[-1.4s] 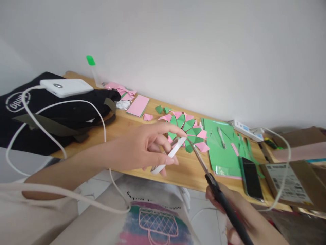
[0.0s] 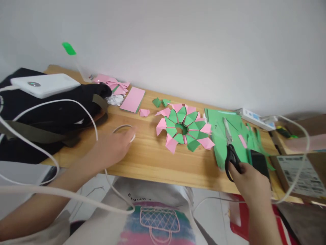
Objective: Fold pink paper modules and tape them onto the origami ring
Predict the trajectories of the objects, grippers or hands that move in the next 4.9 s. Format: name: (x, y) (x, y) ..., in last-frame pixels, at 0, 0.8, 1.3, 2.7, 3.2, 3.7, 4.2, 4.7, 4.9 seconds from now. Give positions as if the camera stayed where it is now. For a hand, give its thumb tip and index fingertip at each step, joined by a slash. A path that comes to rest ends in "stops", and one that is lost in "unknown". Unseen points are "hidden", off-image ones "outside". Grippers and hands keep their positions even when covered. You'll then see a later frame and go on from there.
black-handled scissors: (231, 151) (216, 146) stops
left hand: (129, 139)/(136, 130) (182, 165)/(188, 160) (188, 171)/(191, 168) (192, 149)/(190, 151) (192, 152)/(193, 154) (193, 152)/(190, 149) (194, 155)/(193, 155) (194, 156)/(194, 157) (194, 155)/(196, 155)
right hand: (226, 163)/(232, 172) (194, 154)/(196, 142) (192, 153)/(194, 148) (194, 162)/(195, 156) (195, 165)/(195, 159) (195, 161)/(196, 159) (195, 161)/(197, 160) (199, 168)/(195, 160) (200, 169)/(196, 162)

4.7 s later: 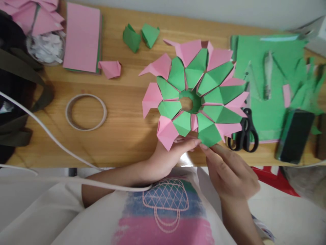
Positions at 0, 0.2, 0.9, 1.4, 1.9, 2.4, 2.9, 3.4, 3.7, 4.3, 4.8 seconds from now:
green and pink origami ring: (192, 98) (192, 98) (192, 98) (193, 99) (196, 100) (197, 101) (197, 101) (198, 101) (199, 102) stops
right hand: (208, 152)/(202, 146) (209, 153)/(203, 149) (208, 147)/(207, 147) (207, 146)/(208, 145) (203, 148)/(204, 144) (203, 149)/(204, 145) (204, 150)/(204, 146) (203, 149)/(203, 145) (205, 148)/(205, 146) (206, 152)/(209, 145) (208, 152)/(210, 150)

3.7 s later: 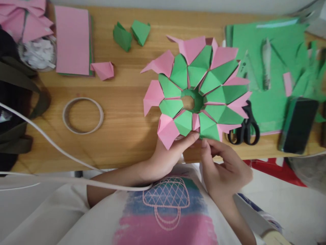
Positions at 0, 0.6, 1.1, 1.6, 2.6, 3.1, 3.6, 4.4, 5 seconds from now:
green and pink origami ring: (194, 97) (196, 97) (196, 98) (196, 96) (198, 98) (198, 99) (200, 98) (204, 97) (205, 96)
left hand: (201, 131)/(202, 139) (202, 136)/(203, 136) (204, 136)/(203, 139) (202, 137)/(201, 136) (205, 137)/(203, 136) (210, 137)/(207, 143) (207, 135)/(206, 142) (186, 152)/(208, 132) (186, 154)/(207, 134)
right hand: (203, 144)/(204, 142) (205, 148)/(208, 140) (207, 147)/(209, 145) (204, 143)/(205, 142) (207, 147)/(210, 151) (204, 144)/(206, 153) (205, 142)/(210, 157) (209, 140)/(205, 161) (209, 140)/(205, 158)

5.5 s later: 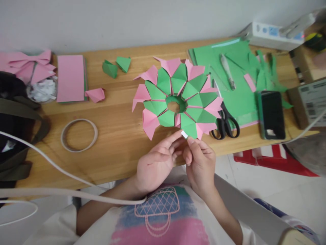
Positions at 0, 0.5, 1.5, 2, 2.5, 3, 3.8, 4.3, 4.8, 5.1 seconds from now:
green and pink origami ring: (177, 102) (177, 102) (175, 102) (176, 103) (175, 103) (175, 103) (173, 103) (160, 109) stops
small white piece of tape: (185, 135) (185, 135) (181, 136) (183, 135) (183, 134) (183, 135) (178, 138) (174, 141) stops
left hand: (169, 155)/(186, 130) (171, 159)/(185, 131) (177, 151)/(182, 132) (175, 145)/(179, 131) (189, 136)/(188, 146) (184, 132)/(185, 142) (188, 133)/(187, 143) (179, 136)/(178, 147) (178, 137)/(176, 147) (179, 138)/(174, 145)
right hand: (190, 137)/(190, 155) (191, 137)/(189, 152) (185, 138)/(189, 151) (187, 138)/(190, 152) (187, 139)/(190, 153) (187, 138)/(189, 151) (185, 140)/(189, 151) (181, 140)/(185, 154) (179, 141)/(181, 154) (178, 142)/(180, 155)

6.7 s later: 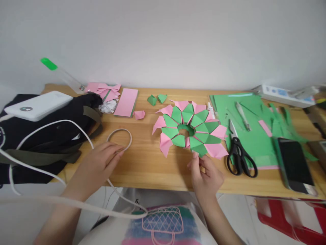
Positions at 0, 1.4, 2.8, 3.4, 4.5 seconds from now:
folded pink paper module: (140, 114) (140, 114) (176, 167) (183, 171) (186, 175)
left hand: (123, 154)/(125, 151) (126, 151)/(129, 151) (172, 162)/(173, 163) (176, 179)/(186, 171) (182, 171)/(186, 170)
right hand: (194, 156)/(191, 164) (185, 163)/(184, 164) (181, 176)/(183, 157) (187, 180)/(186, 164) (191, 173)/(189, 176)

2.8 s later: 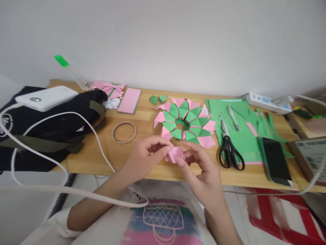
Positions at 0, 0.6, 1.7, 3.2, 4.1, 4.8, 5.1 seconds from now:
folded pink paper module: (175, 154) (181, 158) (182, 165) hidden hidden hidden hidden
left hand: (172, 147)/(173, 149) (175, 160)/(183, 155) (180, 161)/(183, 160) (192, 150)/(193, 147) (190, 149)/(191, 145) stops
right hand: (180, 159)/(182, 143) (185, 164)/(184, 149) (188, 161)/(186, 165) (194, 149)/(191, 153) (193, 152)/(191, 152) stops

